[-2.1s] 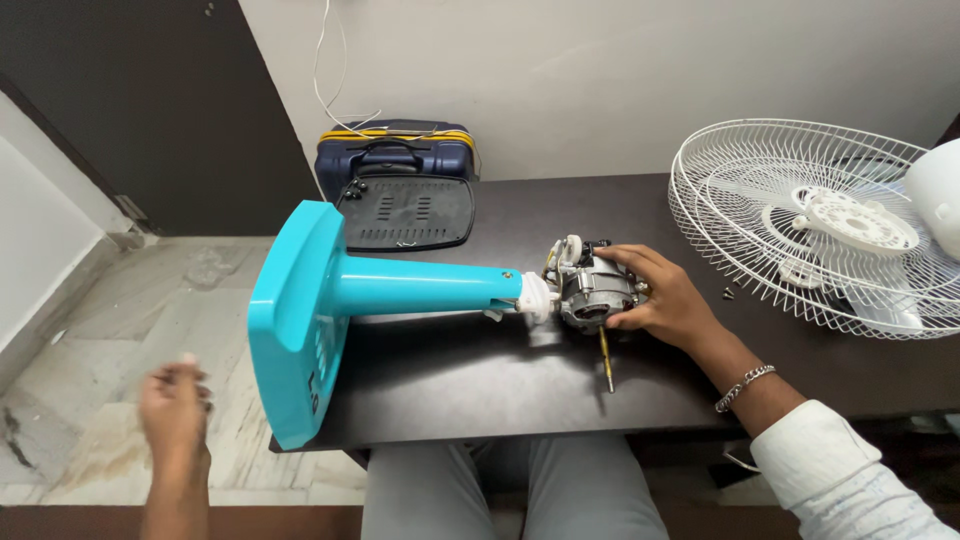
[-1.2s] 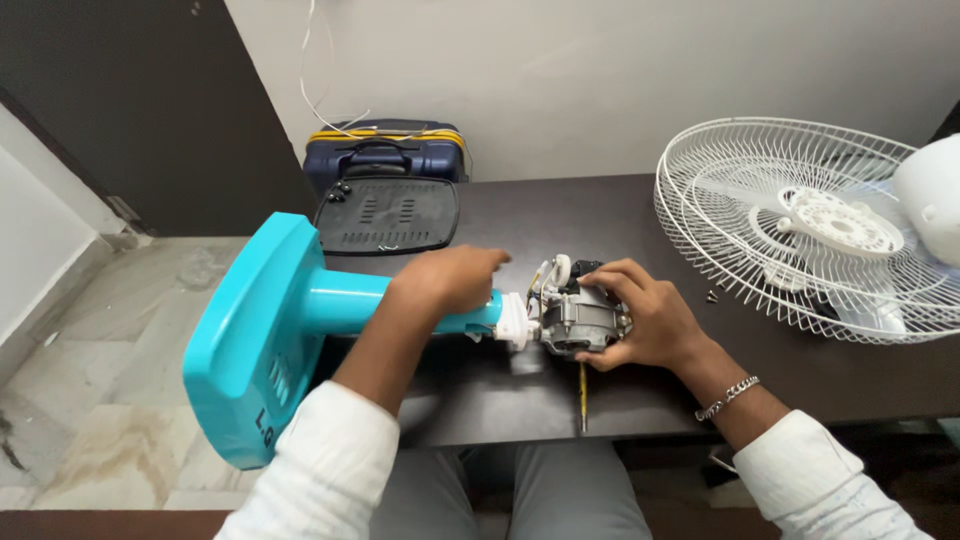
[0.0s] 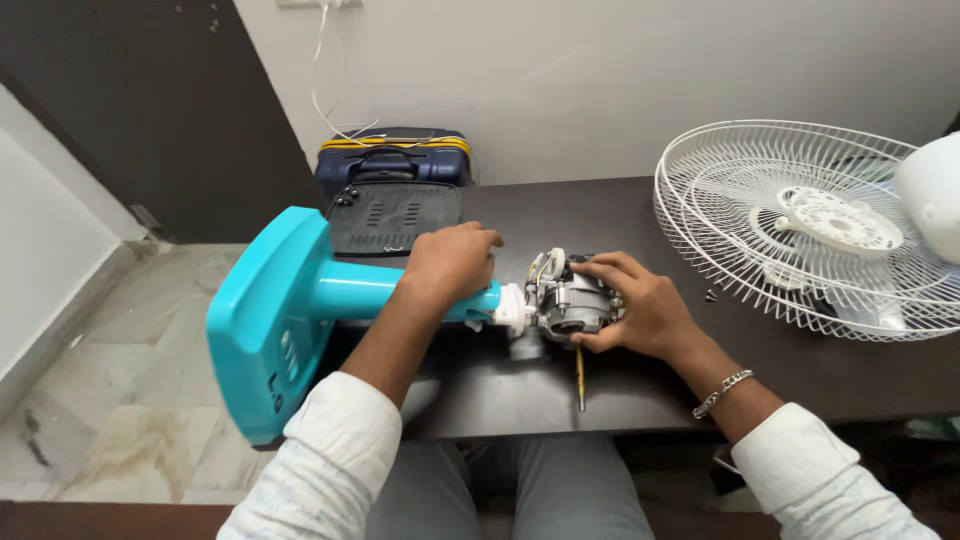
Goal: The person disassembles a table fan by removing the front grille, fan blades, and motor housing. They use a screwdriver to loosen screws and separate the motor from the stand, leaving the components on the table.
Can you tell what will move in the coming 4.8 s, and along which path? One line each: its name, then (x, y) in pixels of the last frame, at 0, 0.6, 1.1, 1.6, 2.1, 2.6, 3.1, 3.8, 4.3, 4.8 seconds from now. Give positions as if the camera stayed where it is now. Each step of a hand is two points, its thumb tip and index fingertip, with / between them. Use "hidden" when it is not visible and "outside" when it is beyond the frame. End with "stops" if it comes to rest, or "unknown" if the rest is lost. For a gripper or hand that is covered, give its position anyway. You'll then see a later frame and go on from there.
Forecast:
yellow-handled screwdriver: (617, 301) (617, 291) (674, 273) (682, 275) (656, 270) (628, 272) stops
left hand: (485, 262)/(497, 247) (507, 339)/(501, 272) (504, 314)/(486, 280) (507, 312)/(486, 278) (508, 314)/(487, 275) (503, 317)/(491, 274) (501, 313)/(495, 272) stops
right hand: (575, 340)/(577, 267) (580, 319)/(582, 254) (633, 254)/(636, 240) (660, 253)/(657, 232) (632, 267)/(613, 256) (607, 265)/(601, 260) (601, 262)/(608, 265) (608, 257)/(612, 264) (600, 266)/(608, 265) (601, 264)/(610, 262)

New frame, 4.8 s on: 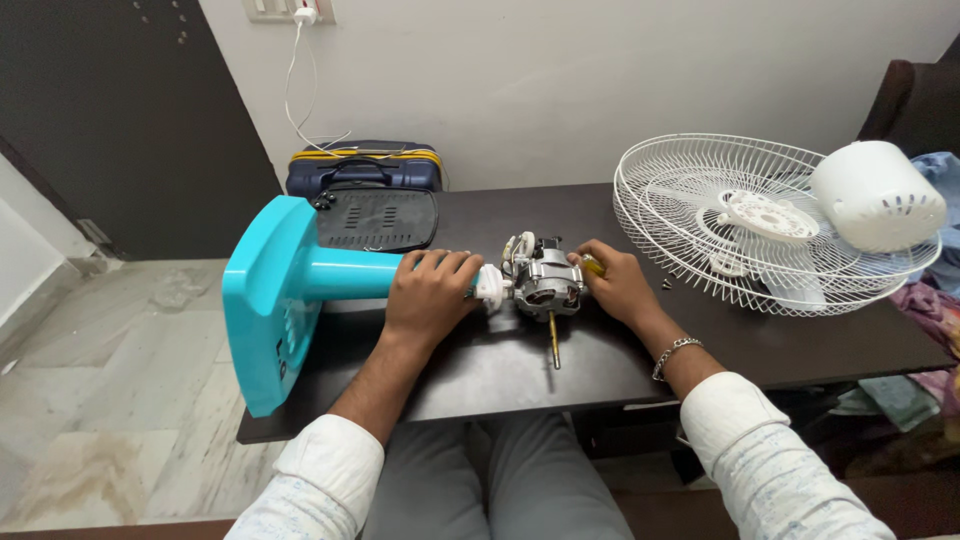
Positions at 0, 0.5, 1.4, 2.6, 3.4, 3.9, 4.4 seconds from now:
left hand: (475, 300)/(474, 263) (475, 300)/(477, 255) (399, 301)/(398, 301) (434, 276)/(439, 274) (431, 271)/(429, 272) (420, 267)/(420, 262) (425, 261)/(421, 264)
right hand: (570, 258)/(578, 257) (570, 258)/(577, 258) (570, 253)/(581, 283) (574, 319)/(575, 241) (570, 304)/(568, 251) (579, 267)/(574, 245) (588, 247)/(567, 271)

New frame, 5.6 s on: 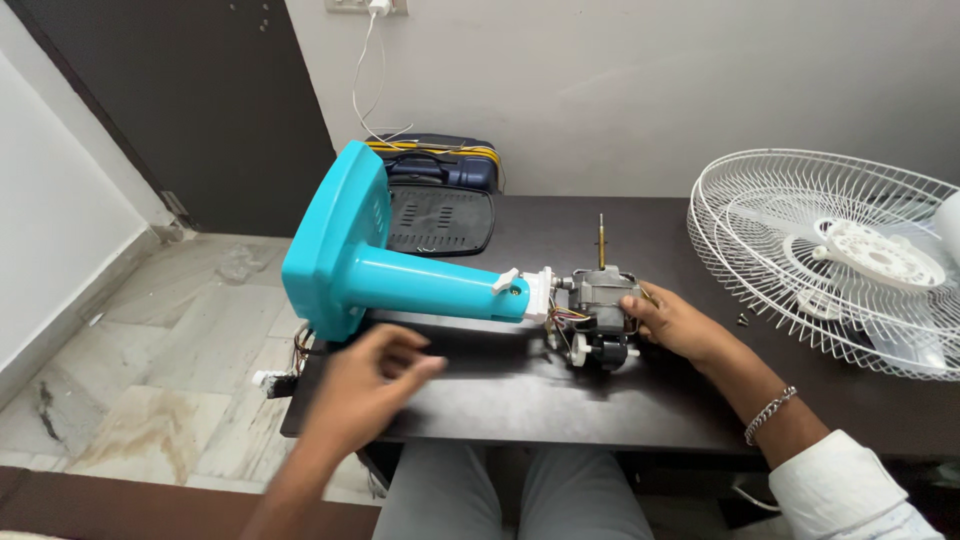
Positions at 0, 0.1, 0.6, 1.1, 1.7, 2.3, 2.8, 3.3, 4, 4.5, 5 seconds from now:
turquoise fan stand with motor: (399, 282) (402, 280) (404, 281) (410, 278) (411, 278) (430, 286) (434, 279) (425, 280) (430, 279) stops
yellow-handled screwdriver: (648, 297) (650, 297) (651, 298) hidden hidden hidden hidden hidden (748, 294) (629, 287) (597, 277)
fan switch block with wires: (276, 384) (276, 384) (273, 383) (272, 390) (243, 369) (318, 401) (324, 360) stops
left hand: (433, 371)/(414, 352) (351, 353)/(315, 340) (275, 388)/(295, 355) (287, 391)/(301, 358) (231, 365)/(262, 353) (320, 416)/(322, 391) (302, 458)/(312, 356) (470, 302)/(470, 309) (465, 274)/(471, 261) (464, 280)/(472, 279) (458, 280)/(484, 277)
right hand: (623, 298)/(609, 294) (624, 298)/(612, 292) (630, 295)/(616, 289) (634, 294)/(617, 293) (634, 292)/(620, 303) (654, 291)/(641, 296) (658, 289)/(645, 309) (651, 294)/(638, 309) (714, 287)/(709, 286) (643, 269)/(632, 285) (592, 269)/(597, 271)

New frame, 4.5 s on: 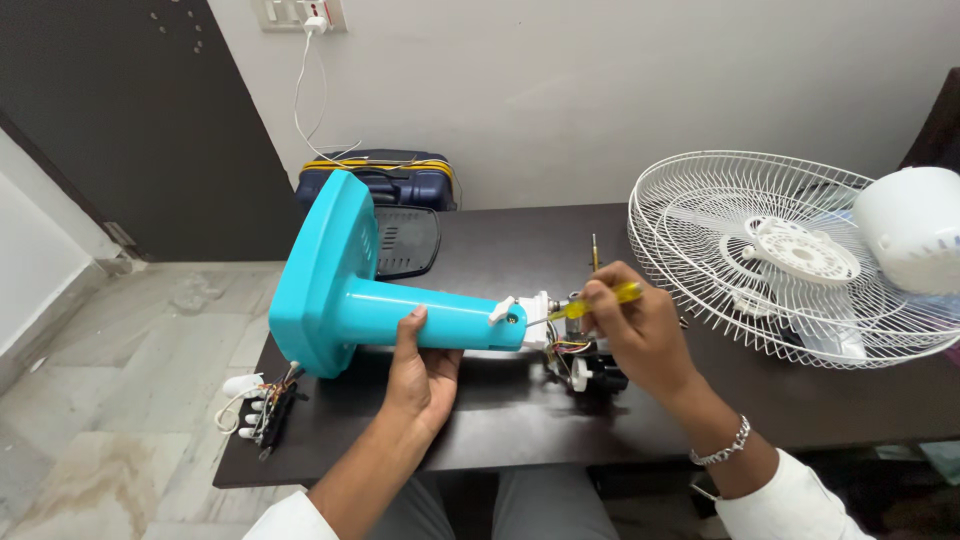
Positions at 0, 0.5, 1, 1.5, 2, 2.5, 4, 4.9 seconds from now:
yellow-handled screwdriver: (583, 306) (552, 297) (542, 278) (537, 281) (541, 276) (542, 272) hidden hidden
left hand: (420, 310)/(430, 305) (414, 311)/(442, 303) (474, 315)/(496, 317) (483, 316)/(492, 315) (482, 315)/(487, 317) (483, 316)/(490, 316) (492, 332)/(499, 312) (491, 331)/(498, 302)
right hand: (595, 288)/(586, 303) (546, 290)/(551, 291) (535, 286)/(565, 240) (530, 283)/(528, 232) (526, 285)/(534, 228) (525, 278)/(540, 222) (581, 313)/(572, 358) (562, 367)/(557, 387)

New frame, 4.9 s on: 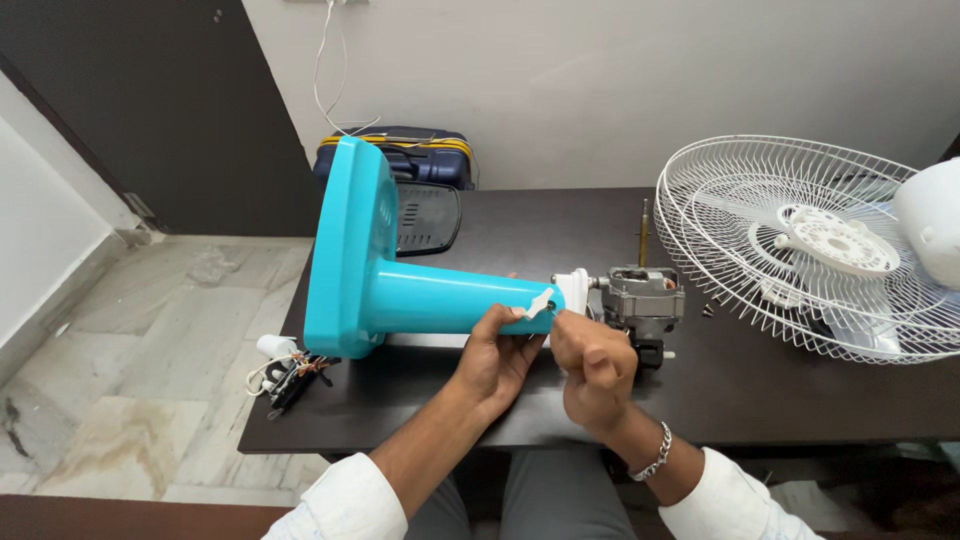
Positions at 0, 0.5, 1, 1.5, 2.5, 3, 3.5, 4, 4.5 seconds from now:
right hand: (593, 348)/(584, 369) (602, 296)/(589, 294) (604, 300)/(591, 335) (555, 329)/(552, 307) (563, 350)/(556, 325) (544, 300)/(546, 270) (561, 311)/(562, 272) (565, 304)/(561, 272) (547, 315)/(540, 283)

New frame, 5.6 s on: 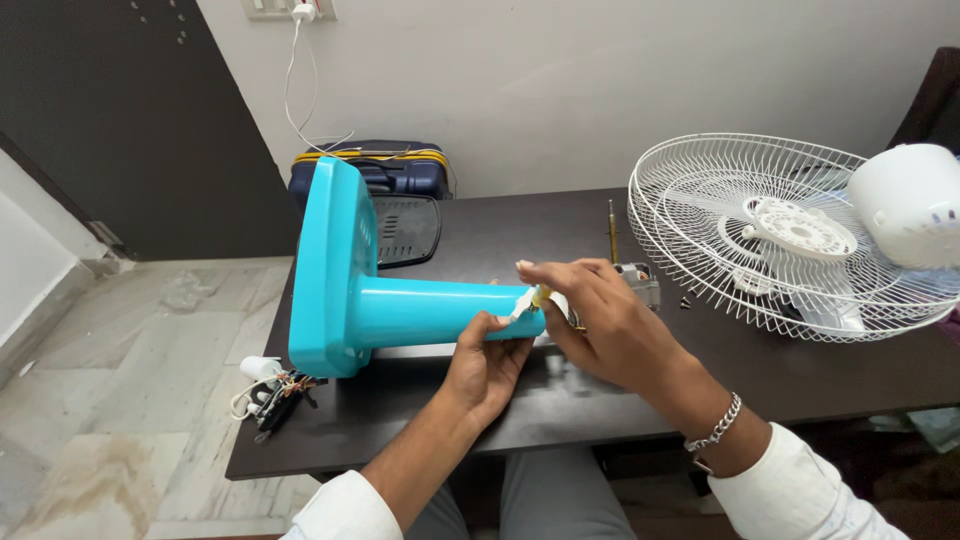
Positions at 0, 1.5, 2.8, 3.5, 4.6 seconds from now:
yellow-handled screwdriver: (540, 295) (549, 300) (544, 252) (546, 258) (563, 275)
left hand: (503, 317)/(506, 289) (500, 319)/(497, 289) (516, 341)/(517, 316) (513, 329)/(520, 315) (525, 335)/(525, 327)
right hand: (541, 311)/(528, 273) (542, 309)/(533, 269) (526, 252)/(532, 198) (532, 249)/(527, 202) (557, 288)/(554, 269)

